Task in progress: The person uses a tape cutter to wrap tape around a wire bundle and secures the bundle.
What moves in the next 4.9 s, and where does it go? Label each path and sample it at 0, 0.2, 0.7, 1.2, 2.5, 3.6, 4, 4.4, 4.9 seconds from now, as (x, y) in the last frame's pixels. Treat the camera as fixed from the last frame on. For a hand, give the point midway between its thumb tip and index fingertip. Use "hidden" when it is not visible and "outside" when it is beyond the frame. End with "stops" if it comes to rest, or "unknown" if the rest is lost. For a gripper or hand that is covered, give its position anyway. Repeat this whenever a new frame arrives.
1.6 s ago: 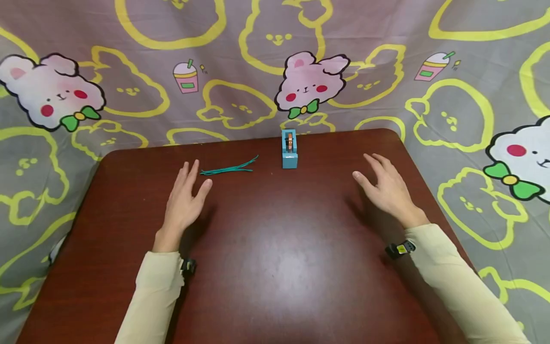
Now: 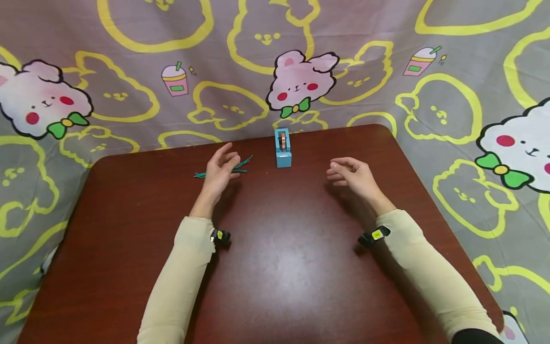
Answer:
left hand: (234, 149) (246, 145) (265, 143) (271, 143) (277, 141) stops
right hand: (330, 163) (328, 164) (312, 163) (298, 155) (284, 149) (282, 144) (284, 147) (285, 151) (284, 153)

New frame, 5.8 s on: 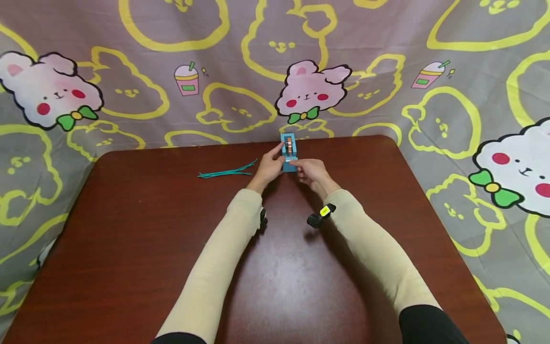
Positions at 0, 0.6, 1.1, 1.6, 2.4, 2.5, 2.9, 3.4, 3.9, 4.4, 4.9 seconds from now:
clear tape strip: (290, 159) (291, 160) (291, 162) (291, 164) (293, 166) (293, 166) (293, 167) (294, 169) stops
right hand: (291, 164) (291, 166) (292, 169) (290, 171) (292, 176) (292, 176) (292, 178) (294, 181) (294, 183) (295, 186) (294, 190)

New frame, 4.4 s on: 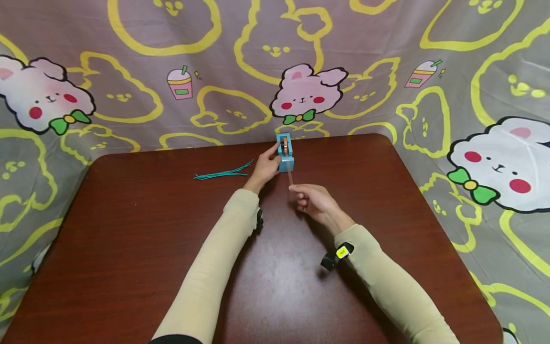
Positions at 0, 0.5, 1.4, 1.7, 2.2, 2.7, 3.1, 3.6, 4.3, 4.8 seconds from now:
clear tape strip: (290, 173) (289, 175) (290, 177) (291, 178) (291, 179) (291, 180) (290, 181) (291, 182) stops
right hand: (291, 187) (290, 192) (292, 196) (292, 199) (293, 201) (293, 204) (292, 206) (294, 207) (296, 212) (297, 214)

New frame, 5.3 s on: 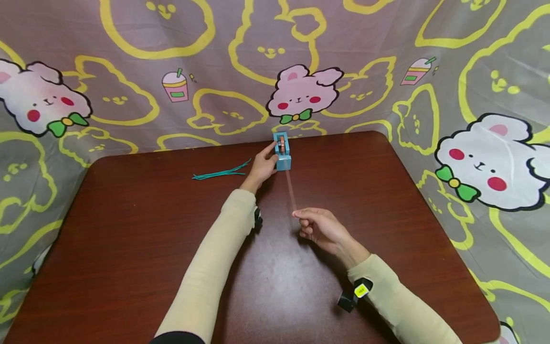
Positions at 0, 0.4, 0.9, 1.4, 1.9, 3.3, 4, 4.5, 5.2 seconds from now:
left hand: (276, 147) (275, 149) (259, 155) (222, 165) (215, 170) (218, 175) (218, 175) stops

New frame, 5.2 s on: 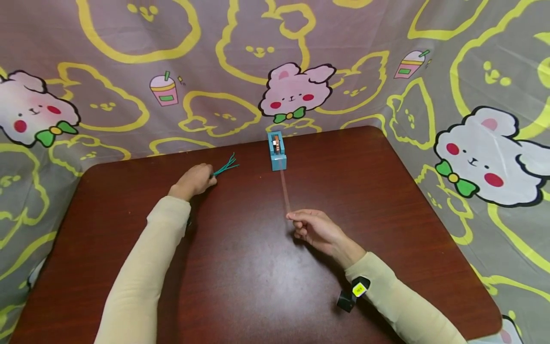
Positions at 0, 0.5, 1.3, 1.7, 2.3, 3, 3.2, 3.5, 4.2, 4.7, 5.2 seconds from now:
teal wire bundle: (215, 174) (215, 173) (215, 174) (214, 174) (215, 176) (246, 190) (257, 194) (273, 200) (289, 207) stops
left hand: (209, 180) (210, 179) (213, 179) (211, 176) (211, 179) (244, 194) (255, 197) (271, 202) (286, 211) stops

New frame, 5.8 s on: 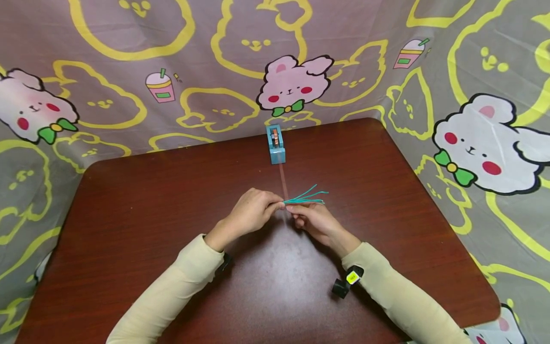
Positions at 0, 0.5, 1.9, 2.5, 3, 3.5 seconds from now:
left hand: (284, 207) (283, 207) (280, 206) (279, 207) (280, 205) (274, 199)

